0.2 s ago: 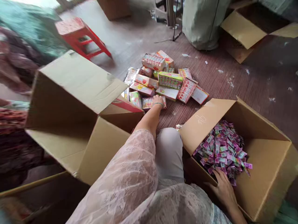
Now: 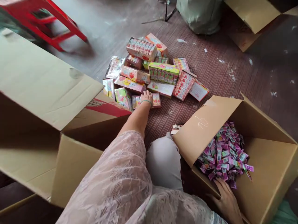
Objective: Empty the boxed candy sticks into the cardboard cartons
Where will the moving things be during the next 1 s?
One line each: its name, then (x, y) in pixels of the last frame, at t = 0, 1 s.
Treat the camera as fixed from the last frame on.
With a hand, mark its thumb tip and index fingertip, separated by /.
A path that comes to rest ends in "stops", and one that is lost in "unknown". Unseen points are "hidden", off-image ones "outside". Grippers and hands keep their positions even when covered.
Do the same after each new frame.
pink and orange candy box: (146, 101) (160, 110)
left hand: (154, 106)/(151, 93) (163, 107)/(157, 100)

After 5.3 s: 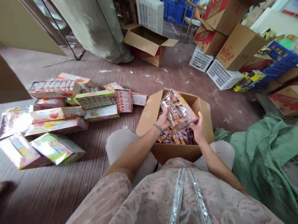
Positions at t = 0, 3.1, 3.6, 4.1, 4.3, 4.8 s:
pink and orange candy box: (179, 111) outside hidden hidden hidden hidden

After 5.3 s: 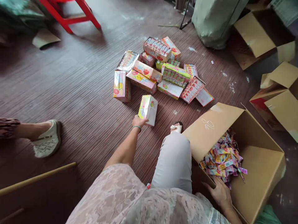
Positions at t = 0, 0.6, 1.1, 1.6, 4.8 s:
lime green candy box in clear wrap: (148, 110) (239, 148) (221, 171) (225, 183) (271, 176)
left hand: (148, 119)/(141, 116) (213, 164)/(219, 142) unknown
right hand: (205, 180)/(207, 179) (239, 194)/(256, 188) (222, 181)/(220, 178) (227, 191)/(224, 189) (280, 189)/(268, 190)

